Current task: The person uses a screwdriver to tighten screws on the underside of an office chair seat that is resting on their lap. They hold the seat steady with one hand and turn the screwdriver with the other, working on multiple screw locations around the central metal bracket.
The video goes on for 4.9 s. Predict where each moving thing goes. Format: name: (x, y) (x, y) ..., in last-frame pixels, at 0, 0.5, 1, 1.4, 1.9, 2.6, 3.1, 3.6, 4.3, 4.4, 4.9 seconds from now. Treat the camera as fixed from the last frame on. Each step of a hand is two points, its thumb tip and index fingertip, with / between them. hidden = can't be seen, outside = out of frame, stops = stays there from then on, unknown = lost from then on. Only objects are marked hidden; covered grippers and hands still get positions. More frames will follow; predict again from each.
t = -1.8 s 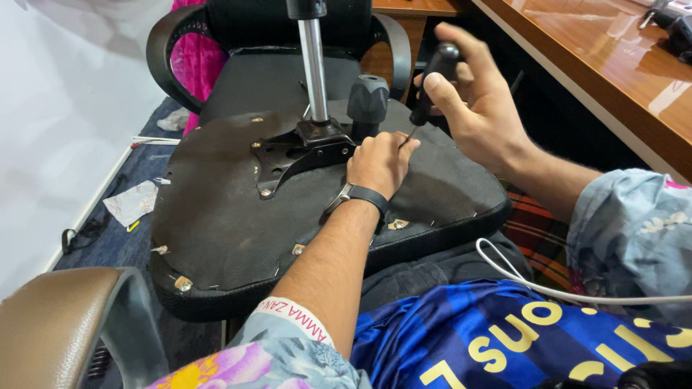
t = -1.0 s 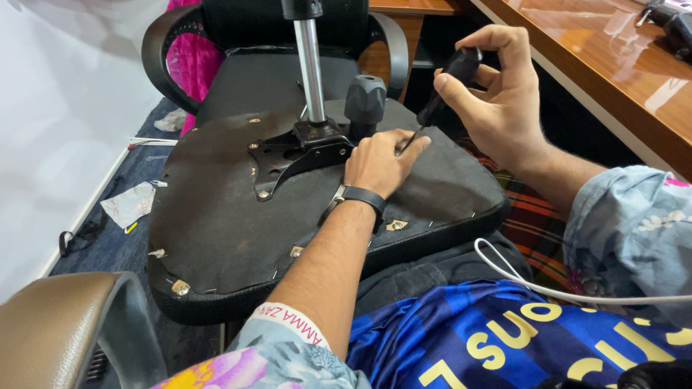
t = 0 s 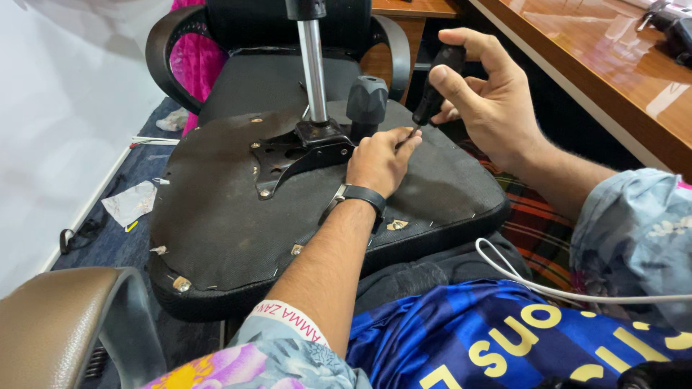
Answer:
black-handled screwdriver: (431, 97) (426, 91) (421, 88) (429, 94) (429, 93) (433, 105) (434, 94) (423, 89) (436, 99) stops
right hand: (439, 78)/(440, 38) (446, 75)/(444, 32) (445, 77)/(442, 33) (447, 58)/(464, 40) (458, 67)/(461, 46) (451, 77)/(450, 48) (464, 56)/(460, 27) (439, 65)/(443, 50) (438, 56)/(453, 35) (448, 59)/(451, 35) (438, 60)/(467, 34)

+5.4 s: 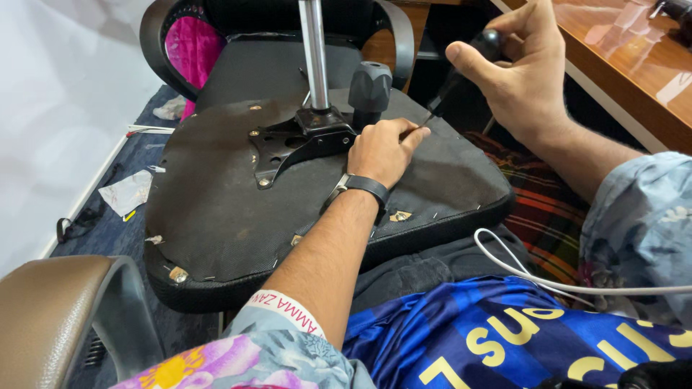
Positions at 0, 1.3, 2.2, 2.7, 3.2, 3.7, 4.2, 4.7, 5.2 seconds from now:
black-handled screwdriver: (452, 89) (434, 86) (439, 104) (437, 93) (445, 86) (444, 84) (434, 77) (440, 77) (442, 77)
left hand: (426, 131)/(417, 130) (418, 128)/(413, 133) (421, 138)/(415, 142) (428, 131)/(415, 142) (396, 116)/(415, 127) (397, 94)/(411, 123) (401, 100)/(407, 133) (415, 129)/(412, 125) (424, 128)/(413, 122)
right hand: (456, 49)/(493, 27) (461, 65)/(459, 22) (450, 106)/(459, 70) (450, 82)/(450, 49) (467, 56)/(470, 23) (468, 53)/(470, 22) (448, 46)/(470, 10) (447, 45)/(463, 20) (453, 59)/(476, 8)

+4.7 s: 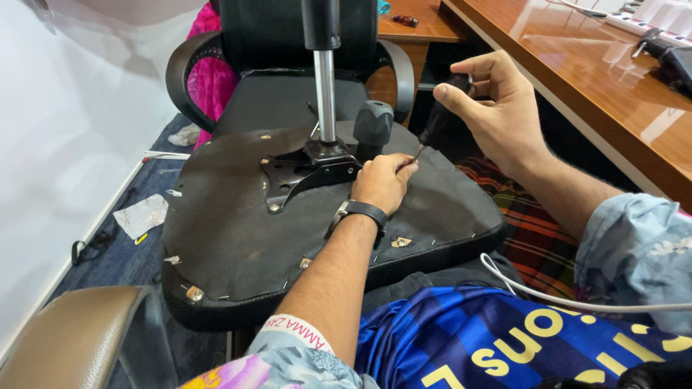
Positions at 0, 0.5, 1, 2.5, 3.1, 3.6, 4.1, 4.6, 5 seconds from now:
black-handled screwdriver: (436, 122) (438, 122) (440, 127) (440, 126) (438, 119) (439, 121) (459, 136) (451, 126) (434, 118)
right hand: (441, 96)/(454, 75) (446, 107)/(465, 66) (445, 111)/(469, 72) (425, 142)/(424, 132) (429, 135)/(432, 122) (429, 137)/(438, 117) (424, 137)/(432, 128) (428, 136)/(446, 125) (422, 138)/(420, 130)

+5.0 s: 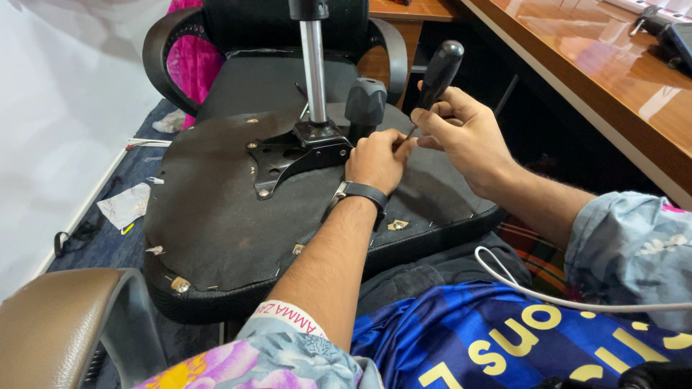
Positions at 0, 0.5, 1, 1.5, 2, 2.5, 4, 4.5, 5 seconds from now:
black-handled screwdriver: (429, 92) (426, 92) (415, 98) (432, 107) (435, 92) (428, 90) (418, 95) (413, 95) (417, 91)
right hand: (417, 114)/(415, 106) (423, 108)/(416, 102) (414, 119)/(411, 110) (410, 125)/(419, 110) (428, 107)/(430, 98) (431, 106)/(424, 90) (420, 118)/(406, 101) (412, 120)/(410, 108) (416, 114)/(417, 103)

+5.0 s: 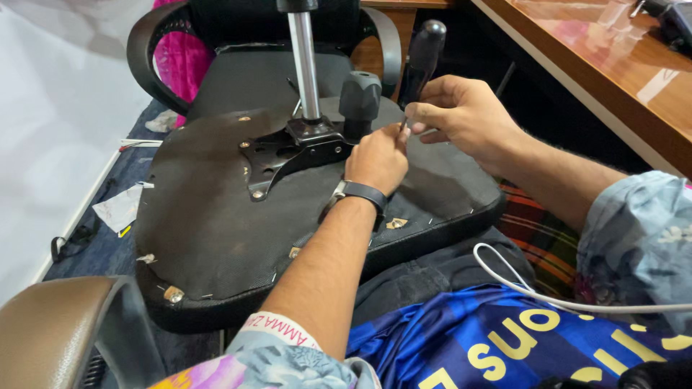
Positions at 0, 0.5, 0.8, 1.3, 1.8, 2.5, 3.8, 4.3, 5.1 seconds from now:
black-handled screwdriver: (413, 83) (425, 85) (419, 83) (421, 91) (429, 85) (430, 87) (413, 86) (429, 84) (414, 81)
right hand: (412, 109)/(413, 97) (408, 107)/(406, 103) (410, 107)/(405, 96) (407, 115)/(411, 104) (413, 115)/(414, 102) (415, 128)/(405, 125) (404, 122)/(391, 123) (409, 120)/(403, 114) (408, 120)/(400, 123)

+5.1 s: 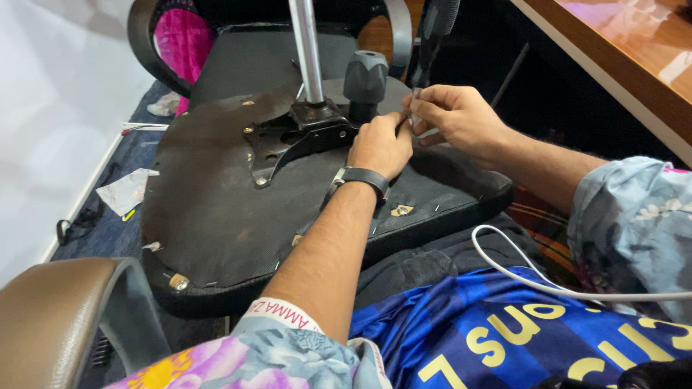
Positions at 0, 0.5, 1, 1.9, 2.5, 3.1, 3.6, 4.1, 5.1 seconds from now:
black-handled screwdriver: (424, 64) (420, 67) (429, 68) (449, 83) (412, 67) (425, 67) (417, 64) stops
left hand: (409, 123)/(407, 126) (407, 123)/(408, 120) (411, 123)/(404, 124) (417, 124)/(410, 124) (409, 117)/(402, 125) (409, 120)/(403, 119) stops
right hand: (415, 105)/(407, 108) (410, 107)/(400, 108) (411, 112)/(409, 93) (406, 113)/(404, 115) (402, 110)/(394, 108) (408, 108)/(410, 104) (406, 109)/(397, 105) (406, 108)/(395, 106) (406, 106)/(395, 101)

